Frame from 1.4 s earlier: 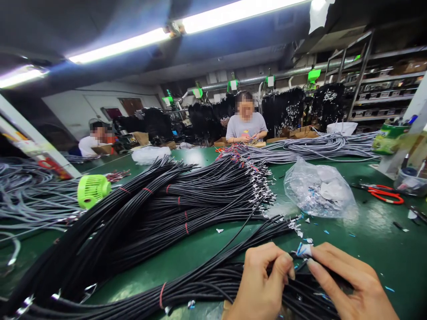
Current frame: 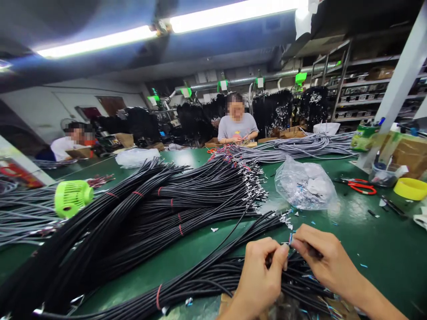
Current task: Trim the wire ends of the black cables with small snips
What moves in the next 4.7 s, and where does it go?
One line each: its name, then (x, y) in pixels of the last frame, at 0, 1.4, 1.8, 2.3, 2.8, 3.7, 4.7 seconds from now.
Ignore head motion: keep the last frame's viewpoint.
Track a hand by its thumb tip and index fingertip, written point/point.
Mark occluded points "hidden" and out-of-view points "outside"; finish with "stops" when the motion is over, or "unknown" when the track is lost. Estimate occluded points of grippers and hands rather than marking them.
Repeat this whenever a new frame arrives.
small black snips: (314, 252) (323, 244) (324, 279) (324, 252) (326, 259) (324, 252) (323, 248)
black cable with colored wire ends: (280, 248) (284, 243) (281, 242) (285, 246) (286, 245) (283, 259) (284, 252)
left hand: (285, 244)/(284, 274) (290, 246)/(289, 263) (289, 243)/(285, 263) (292, 249)/(287, 262) (290, 249)/(286, 259) (300, 263)/(294, 266) (294, 250)/(290, 263)
right hand: (296, 240)/(303, 252) (297, 238)/(298, 253) (301, 256)/(295, 250) (296, 244)/(299, 258) (299, 248)/(301, 256) (299, 251)/(301, 265) (301, 240)/(303, 258)

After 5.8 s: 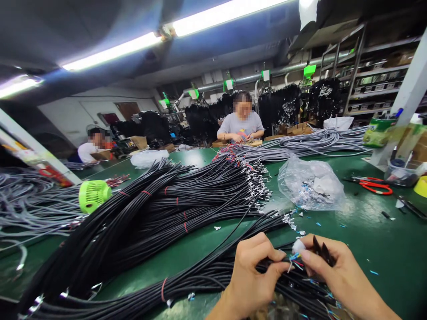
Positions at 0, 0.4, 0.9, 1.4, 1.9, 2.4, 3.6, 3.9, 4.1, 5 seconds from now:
small black snips: (324, 254) (321, 259) (321, 285) (322, 270) (324, 266) (326, 271) (319, 266) (320, 266) (321, 264) (327, 246)
left hand: (289, 259)/(282, 269) (279, 252)/(281, 268) (279, 256)/(282, 265) (289, 257)/(289, 259) (289, 257)/(292, 268) (288, 266)/(286, 267) (289, 256)/(291, 273) (289, 262)/(292, 280) (288, 261)/(290, 285) (284, 257)/(287, 281)
right hand: (297, 247)/(299, 265) (293, 252)/(295, 267) (302, 261)/(297, 263) (299, 260)/(298, 271) (299, 259)/(294, 253) (299, 262)/(296, 259) (294, 259)/(293, 268) (294, 260)/(291, 264) (293, 258)/(295, 269) (297, 242)/(301, 254)

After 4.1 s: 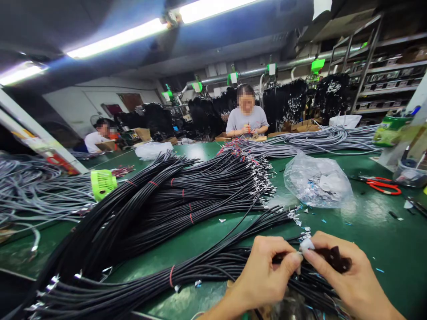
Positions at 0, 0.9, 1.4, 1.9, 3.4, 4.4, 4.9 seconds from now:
small black snips: (334, 260) (340, 243) (339, 250) (334, 245) (324, 257) (333, 264) (337, 254)
black cable with colored wire ends: (287, 255) (286, 254) (289, 250) (291, 253) (287, 244) (285, 244) (292, 249)
left hand: (300, 255)/(301, 278) (295, 251)/(297, 275) (297, 248)/(301, 271) (295, 251)/(298, 255) (281, 246)/(291, 245) (286, 237)/(284, 269) (296, 251)/(300, 262)
right hand: (305, 252)/(305, 263) (308, 237)/(311, 249) (309, 240)/(310, 253) (306, 242)/(307, 256) (304, 251)/(291, 240) (309, 254)/(294, 244) (306, 243)/(309, 254)

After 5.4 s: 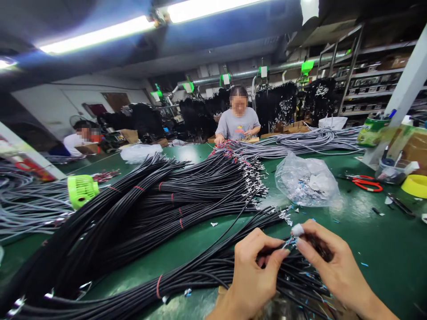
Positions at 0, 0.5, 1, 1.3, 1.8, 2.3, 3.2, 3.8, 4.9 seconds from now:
small black snips: (321, 248) (315, 262) (316, 261) (315, 261) (317, 259) (321, 256) (305, 240) (316, 242) (338, 229)
left hand: (283, 248)/(286, 252) (274, 245)/(276, 255) (269, 247)/(276, 256) (270, 248)/(275, 259) (280, 251)/(282, 253) (282, 250)/(284, 261) (286, 245)/(290, 269) (284, 247)/(288, 270) (284, 247)/(285, 264)
right hand: (296, 240)/(293, 239) (294, 255)/(281, 246) (292, 254)/(280, 252) (291, 254)/(283, 258) (294, 252)/(290, 264) (295, 253)/(293, 247) (290, 238)/(292, 248) (290, 244)/(296, 251) (309, 224)/(310, 230)

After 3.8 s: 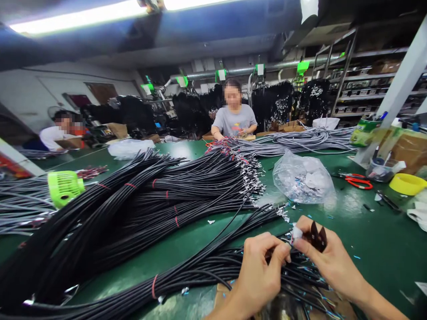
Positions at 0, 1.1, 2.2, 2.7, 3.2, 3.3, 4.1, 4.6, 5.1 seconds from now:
small black snips: (318, 238) (338, 225) (326, 248) (322, 250) (314, 244) (313, 243) (332, 254) (329, 253) (333, 262)
left hand: (286, 243)/(290, 265) (286, 243)/(287, 260) (286, 245)/(287, 260) (290, 251)/(289, 263) (291, 249)/(291, 275) (291, 246)/(287, 274) (289, 245)/(289, 266) (290, 251)/(290, 256) (290, 246)/(291, 263)
right hand: (293, 240)/(298, 247) (311, 220)/(312, 226) (298, 239)/(296, 245) (300, 243)/(299, 251) (295, 251)/(295, 256) (293, 250)/(292, 252) (302, 251)/(295, 241) (301, 248)/(295, 236) (299, 252)/(297, 239)

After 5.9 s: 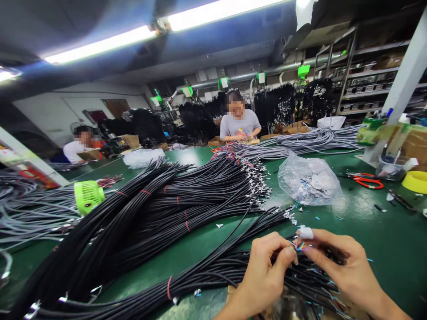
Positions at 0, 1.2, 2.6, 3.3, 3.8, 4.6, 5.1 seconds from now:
small black snips: (334, 254) (333, 255) (359, 191) (353, 187) (318, 204) (317, 223) (315, 230)
black cable with colored wire ends: (288, 244) (288, 242) (294, 271) hidden hidden hidden hidden
black cable with foil-wrapped end: hidden hidden (279, 241) (288, 226) (287, 221) (279, 227) (275, 229)
left hand: (294, 246)/(296, 268) (293, 242)/(294, 265) (285, 243)/(286, 241) (298, 228)/(299, 222) (285, 229)/(291, 209) (286, 230)/(290, 229) (283, 230)/(284, 237)
right hand: (304, 247)/(297, 235) (304, 246)/(296, 224) (354, 191)/(357, 188) (349, 184)/(351, 182) (305, 201)/(301, 195) (294, 219)/(288, 211) (292, 223)/(289, 219)

